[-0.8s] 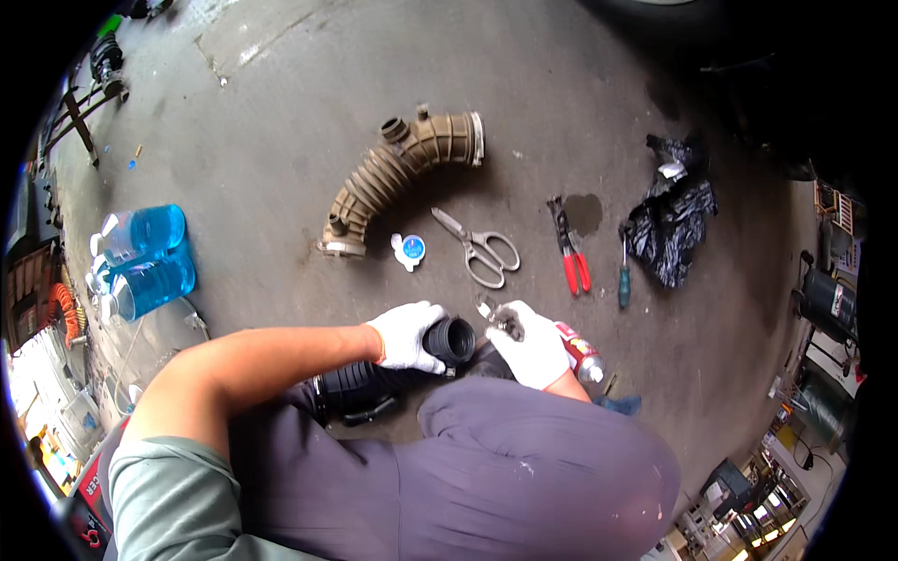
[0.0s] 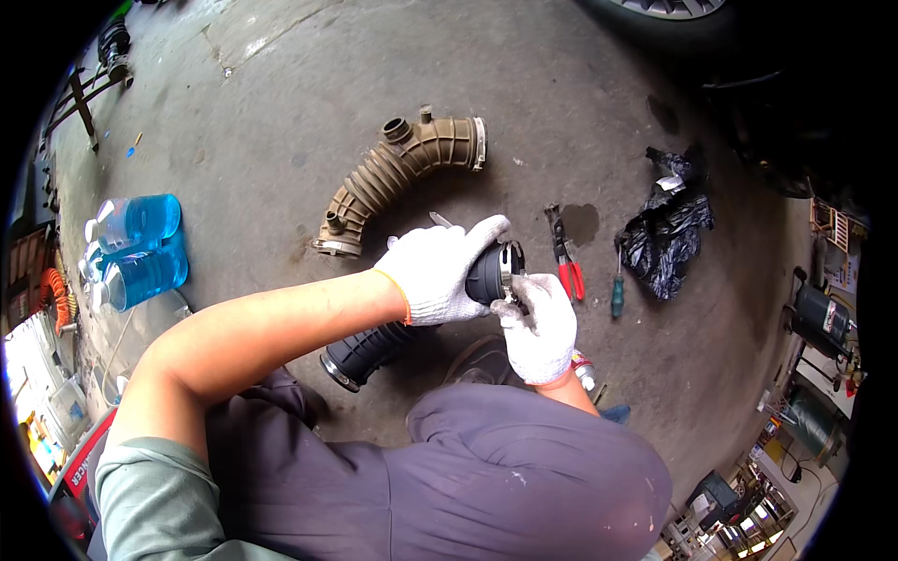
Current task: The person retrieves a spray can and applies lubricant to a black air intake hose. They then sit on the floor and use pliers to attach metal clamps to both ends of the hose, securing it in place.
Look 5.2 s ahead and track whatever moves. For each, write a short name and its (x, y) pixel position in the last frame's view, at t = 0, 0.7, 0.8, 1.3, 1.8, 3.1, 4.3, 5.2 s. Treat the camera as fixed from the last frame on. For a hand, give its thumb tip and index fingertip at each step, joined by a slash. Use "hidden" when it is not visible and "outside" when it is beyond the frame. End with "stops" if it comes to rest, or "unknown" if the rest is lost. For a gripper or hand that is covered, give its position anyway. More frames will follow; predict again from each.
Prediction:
black ribbed air intake hose: (404, 327) (402, 335) (402, 336) (431, 295) (519, 208) (434, 220) (410, 234) (412, 231)
metal hose clamp ring: (508, 273) (520, 264) (522, 265) (565, 244) (643, 169) outside hidden outside
left hand: (483, 302)/(494, 225) (481, 305)/(492, 225) (481, 306)/(492, 226) (496, 228)/(486, 191) (466, 76)/(549, 102) outside unknown
right hand: (497, 305)/(511, 281) (518, 285)/(526, 267) (522, 280)/(530, 264) (566, 264)/(572, 253) (656, 204)/(663, 188) unknown

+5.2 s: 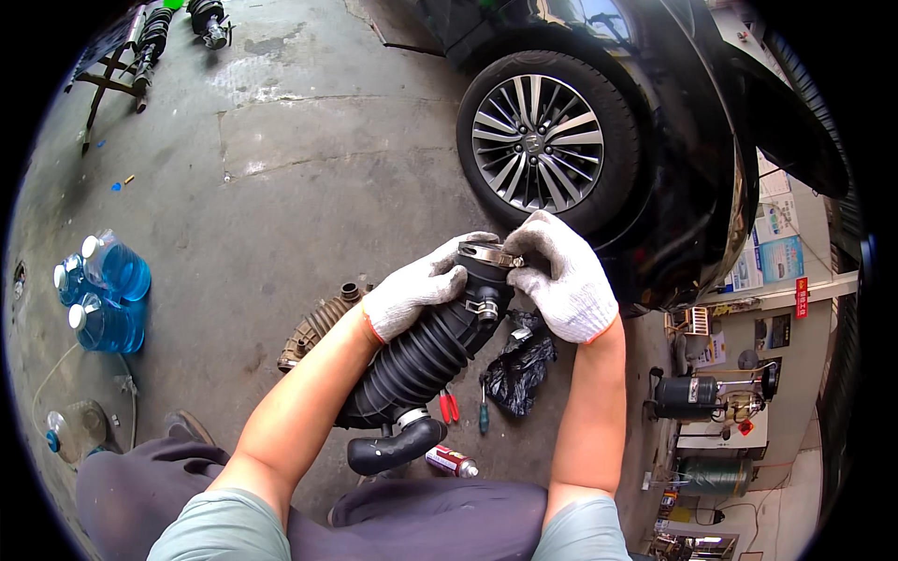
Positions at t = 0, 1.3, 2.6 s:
black ribbed air intake hose: (425, 356) (445, 359) (487, 292)
metal hose clamp ring: (485, 254) (514, 259) (520, 283)
left hand: (471, 274)/(495, 243) (511, 315)/(489, 214) (506, 308)/(504, 230)
right hand: (519, 280)/(511, 256) (512, 308)/(544, 275) (547, 241)/(541, 239)

